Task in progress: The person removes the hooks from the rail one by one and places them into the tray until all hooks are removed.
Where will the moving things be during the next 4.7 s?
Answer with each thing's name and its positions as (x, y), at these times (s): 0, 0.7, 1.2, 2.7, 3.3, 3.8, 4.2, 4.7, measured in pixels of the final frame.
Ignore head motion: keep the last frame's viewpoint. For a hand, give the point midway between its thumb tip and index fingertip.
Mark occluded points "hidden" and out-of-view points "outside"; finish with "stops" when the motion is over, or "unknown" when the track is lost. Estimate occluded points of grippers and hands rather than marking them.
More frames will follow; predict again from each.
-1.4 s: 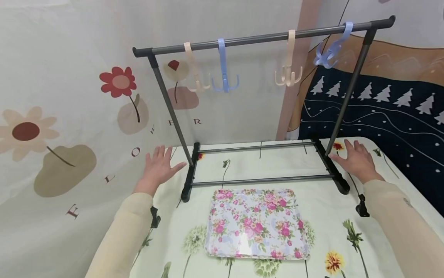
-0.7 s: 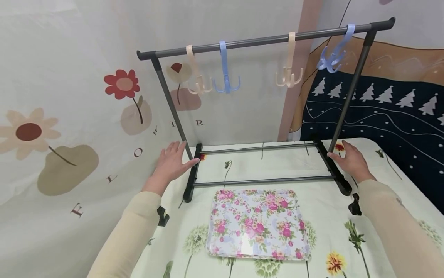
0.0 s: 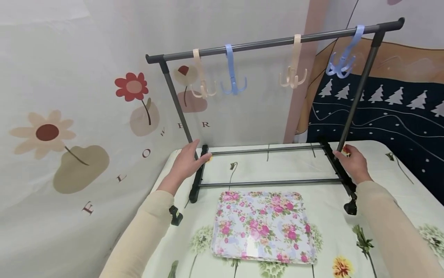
left hand: (198, 147) (204, 137) (203, 129) (190, 96) (187, 74) (191, 64) (193, 64) (194, 69)
right hand: (337, 148) (334, 148) (333, 150) (334, 155) stops

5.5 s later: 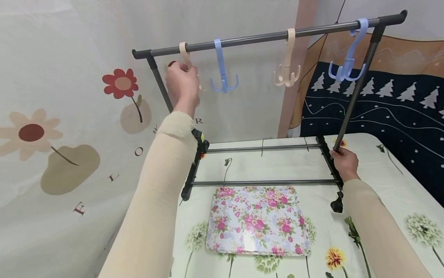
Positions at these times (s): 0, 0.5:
beige plastic multi-prong hook: (190, 66) (183, 52)
left hand: (185, 66) (176, 51)

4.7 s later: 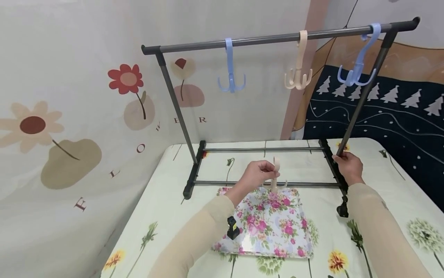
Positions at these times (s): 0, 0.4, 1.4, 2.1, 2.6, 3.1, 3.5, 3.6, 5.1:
beige plastic multi-prong hook: (275, 177) (281, 186) (280, 193) stops
left hand: (273, 174) (280, 183) (276, 190) (257, 169) (241, 146) (227, 122) (221, 108) (219, 101) (223, 59)

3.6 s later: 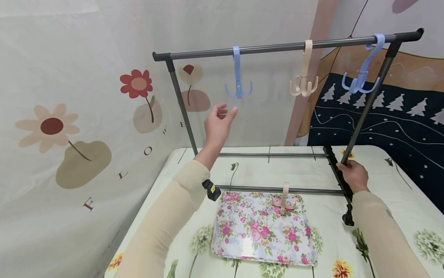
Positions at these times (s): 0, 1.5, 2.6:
blue plastic multi-prong hook: (238, 75) (237, 70) (236, 65)
left hand: (226, 106) (230, 66) (231, 66)

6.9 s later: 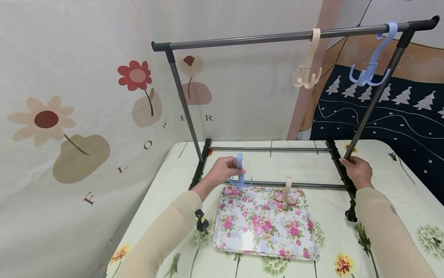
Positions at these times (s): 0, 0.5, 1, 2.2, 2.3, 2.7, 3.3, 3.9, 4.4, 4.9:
blue plastic multi-prong hook: (241, 173) (245, 185) (247, 190) (247, 193) stops
left hand: (237, 172) (241, 183) (244, 188) (217, 163) (213, 159) (188, 139) (183, 125) stops
right hand: (340, 160) (340, 160) (340, 161) (339, 162) (339, 162) (338, 162) (354, 148) (378, 109) (396, 71) (376, 52)

